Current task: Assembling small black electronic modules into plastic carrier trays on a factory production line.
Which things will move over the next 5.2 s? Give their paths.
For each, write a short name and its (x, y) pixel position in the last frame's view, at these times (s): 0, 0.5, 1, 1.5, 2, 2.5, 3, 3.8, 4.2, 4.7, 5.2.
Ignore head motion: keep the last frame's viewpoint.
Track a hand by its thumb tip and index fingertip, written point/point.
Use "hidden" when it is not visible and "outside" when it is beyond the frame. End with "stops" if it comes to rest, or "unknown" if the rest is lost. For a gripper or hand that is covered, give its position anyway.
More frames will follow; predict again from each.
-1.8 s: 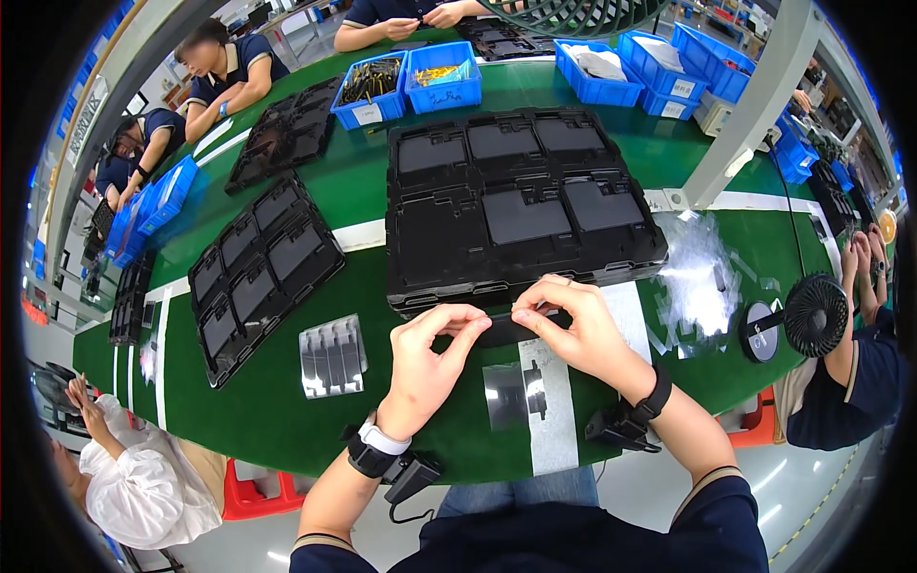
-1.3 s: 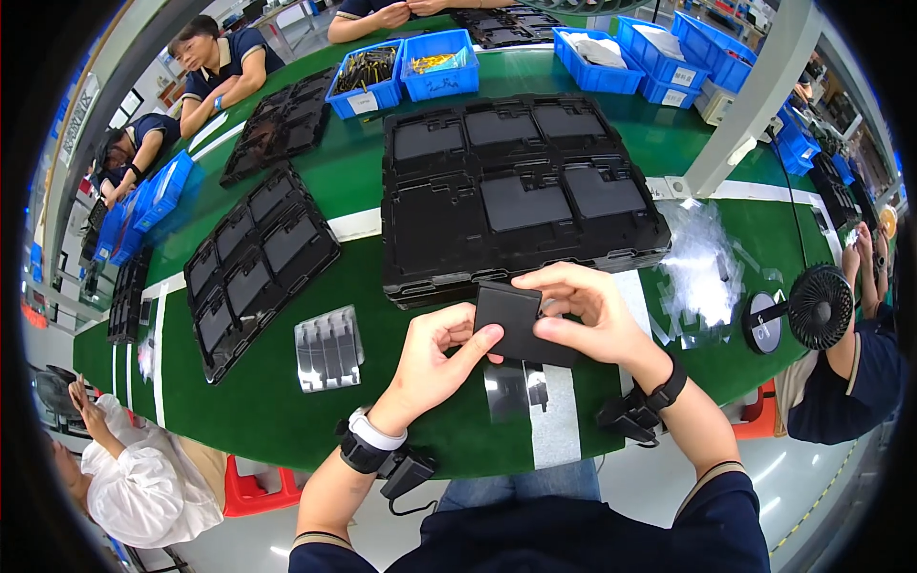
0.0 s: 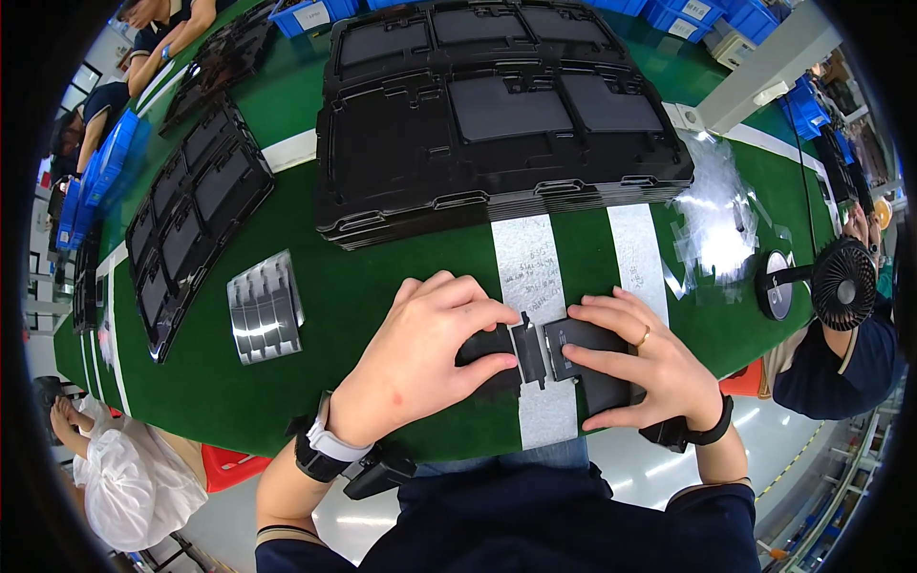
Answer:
black L-shaped battery module: (590, 361) (583, 367) (580, 349) (574, 320) (475, 264) (492, 294) (491, 308) (492, 302) (493, 294) (495, 289) (498, 262)
clear film sheet with black stickers: (504, 354) (505, 361) (505, 362) (470, 274) (486, 212) (496, 220) (497, 207) (488, 187) (493, 183) (493, 191) (535, 207)
left hand: (504, 366)/(512, 327) (504, 371)/(516, 333) (506, 371)/(517, 331) (514, 401)/(480, 241) (462, 265)/(452, 236) (468, 280)/(454, 248) (477, 296)/(467, 260) (453, 262)/(467, 249) unknown

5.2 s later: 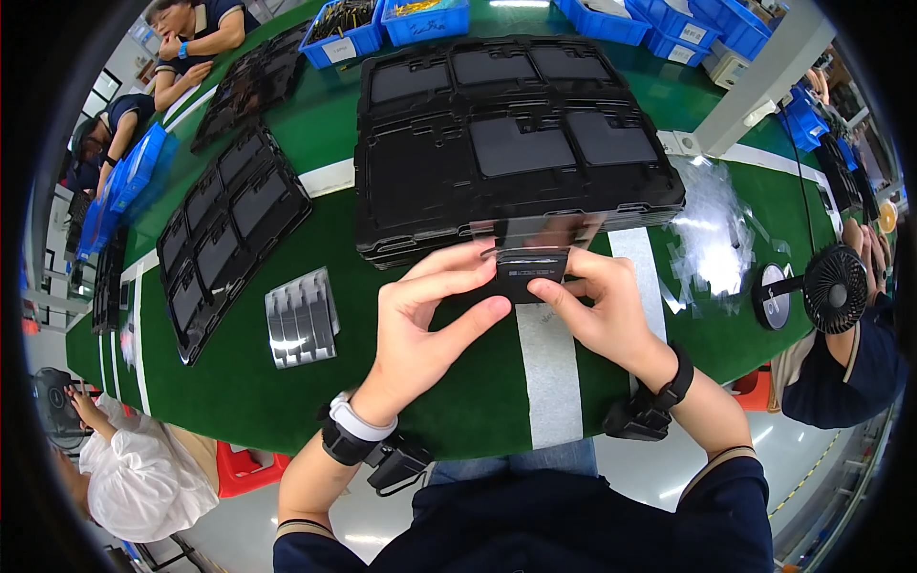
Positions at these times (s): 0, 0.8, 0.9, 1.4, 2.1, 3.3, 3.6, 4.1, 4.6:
black L-shaped battery module: (513, 281) (511, 288) (508, 290) (493, 286) (498, 305) (495, 342) (521, 280) (514, 281) (433, 176)
clear film sheet with black stickers: (545, 233) (546, 202) (535, 206) (494, 365) stops
left hand: (499, 304)/(496, 274) (490, 289)/(491, 270) (489, 290)/(489, 274) (464, 269)/(466, 266) (479, 281)/(477, 282) (487, 307)/(491, 308) (466, 264)/(498, 279) (486, 280)/(482, 294) (510, 301)/(513, 287)
right hand: (530, 286)/(535, 276) (553, 264)/(545, 256) (571, 252)/(563, 255) (535, 300)/(526, 244) (548, 305)/(530, 268) (535, 343)/(522, 324) (535, 301)/(537, 286) (543, 278)/(542, 293) (471, 159)/(481, 142)

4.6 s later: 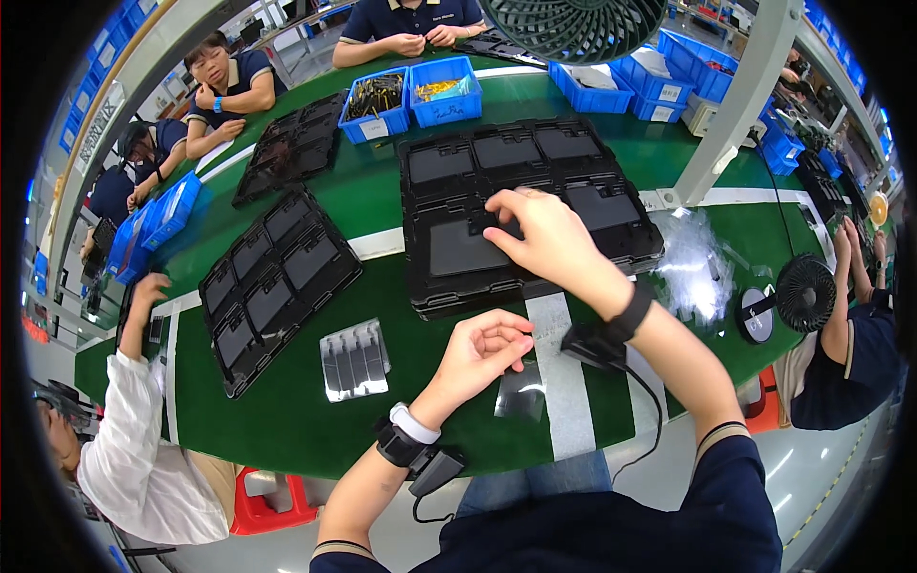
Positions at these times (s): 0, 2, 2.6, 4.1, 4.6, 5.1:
black L-shaped battery module: (566, 142) (566, 142) (566, 142) (559, 146) (557, 154) (527, 329)
clear film sheet with black stickers: (520, 393) (531, 341) (542, 356) (545, 380) stops
left hand: (527, 341)/(528, 331) (520, 351)/(519, 341) (523, 354)/(522, 345) (526, 380)/(526, 364) (512, 338)/(510, 318) (508, 328)/(502, 313)
right hand: (490, 232)/(497, 217) (530, 340)/(529, 331) (534, 354)/(542, 345) (568, 157)/(575, 136) (565, 169)/(579, 159) (540, 326)/(538, 305)

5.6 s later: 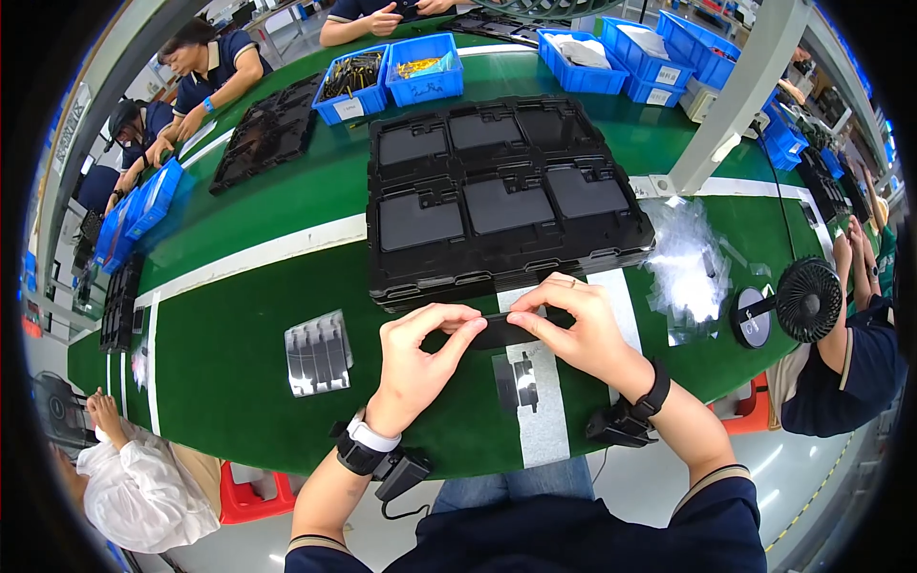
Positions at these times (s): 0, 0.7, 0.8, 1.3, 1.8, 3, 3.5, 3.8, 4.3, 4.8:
black L-shaped battery module: (494, 334) (514, 327) (518, 335) (539, 375) (576, 390) (564, 390) (504, 334) (487, 323) (494, 329) (501, 353)
clear film sheet with black stickers: (514, 381) (514, 381) (514, 381) (514, 381) (513, 382) (514, 389) (459, 320) (487, 297) (501, 295) (506, 296)
left hand: (478, 323)/(473, 312) (493, 339)/(497, 325) (494, 339)/(501, 331) (515, 371)/(523, 364) (510, 395)/(511, 367) (515, 405)/(513, 380) (504, 358)/(492, 325) (475, 331)/(470, 313) (479, 334)/(467, 310) (488, 350)/(482, 322)
right hand: (514, 320)/(518, 312) (525, 327)/(514, 288) (530, 331)/(514, 297) (549, 370)/(545, 321) (592, 446)/(568, 395) (578, 453)/(556, 402) (508, 386)/(513, 336) (519, 329)/(514, 301) (528, 313)/(525, 305) (528, 316)/(525, 325)

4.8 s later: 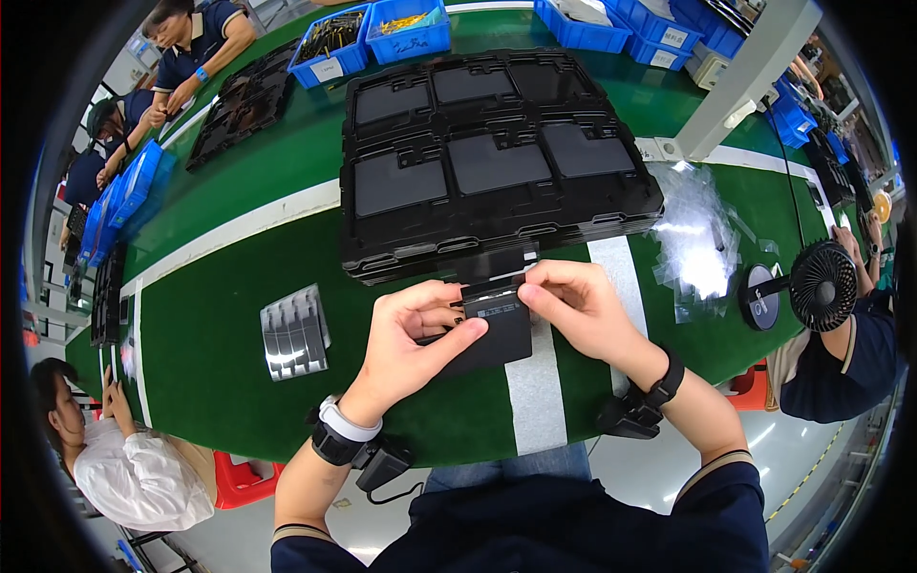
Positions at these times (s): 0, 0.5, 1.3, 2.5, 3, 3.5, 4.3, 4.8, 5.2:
black L-shaped battery module: (490, 332) (489, 326) (490, 309) (459, 286) (478, 315) (478, 322) (472, 343) (502, 310) (504, 306)
clear film sheet with black stickers: (494, 268) (500, 268) (514, 276) (487, 325) (477, 374) stops
left hand: (476, 326)/(469, 296) (470, 318)/(468, 292) (486, 333)/(485, 299) (447, 288)/(442, 277) (463, 297)/(455, 293) (462, 303)/(453, 296) (463, 313)/(455, 318) (469, 308)/(480, 295) (469, 304)/(477, 293)
right hand: (521, 288)/(518, 299) (504, 325)/(498, 315) (507, 314)/(504, 297) (529, 310)/(542, 308) (525, 315)/(511, 277) (521, 321)/(509, 290) (522, 353)/(507, 344) (516, 301)/(518, 301) (524, 282)/(528, 305)

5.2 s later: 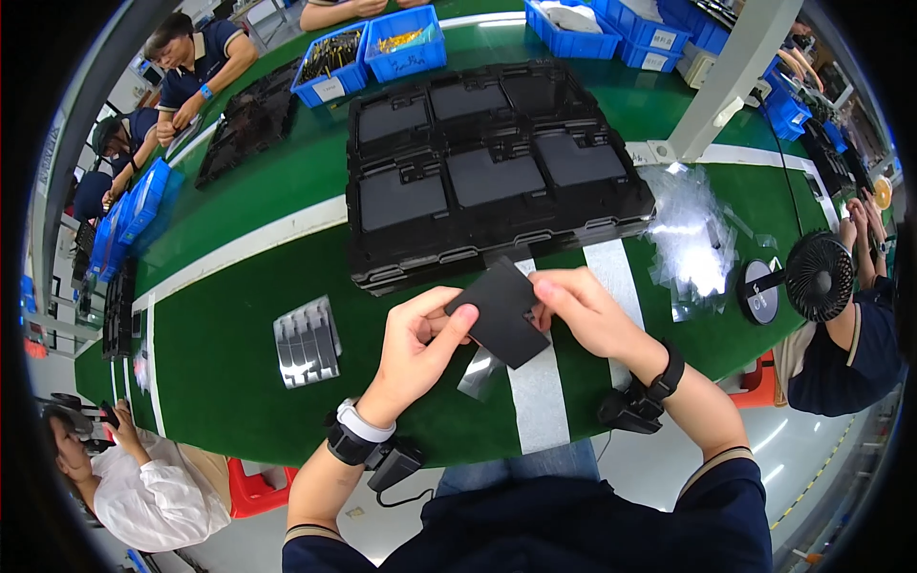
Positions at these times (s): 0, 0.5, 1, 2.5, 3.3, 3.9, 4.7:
black L-shaped battery module: (502, 311) (554, 90) (536, 94) (537, 86) stops
black L-shaped battery module: (468, 97) (468, 97) (468, 97) (468, 97) (468, 91) (492, 300) (482, 303)
clear film sheet with black stickers: (480, 375) (487, 369) (491, 359) (495, 327) (509, 358) stops
left hand: (471, 311)/(479, 301) (495, 339)/(505, 318) (495, 342)/(495, 327) (488, 325)/(479, 298) (500, 347)/(497, 331) (473, 300)/(462, 273) (465, 298)/(461, 287)
right hand: (523, 289)/(528, 310) (579, 79)/(591, 72) (537, 123)/(542, 106) (669, 209)/(676, 203) (485, 114)/(495, 86) (511, 309)/(512, 279) (502, 295)/(505, 281)

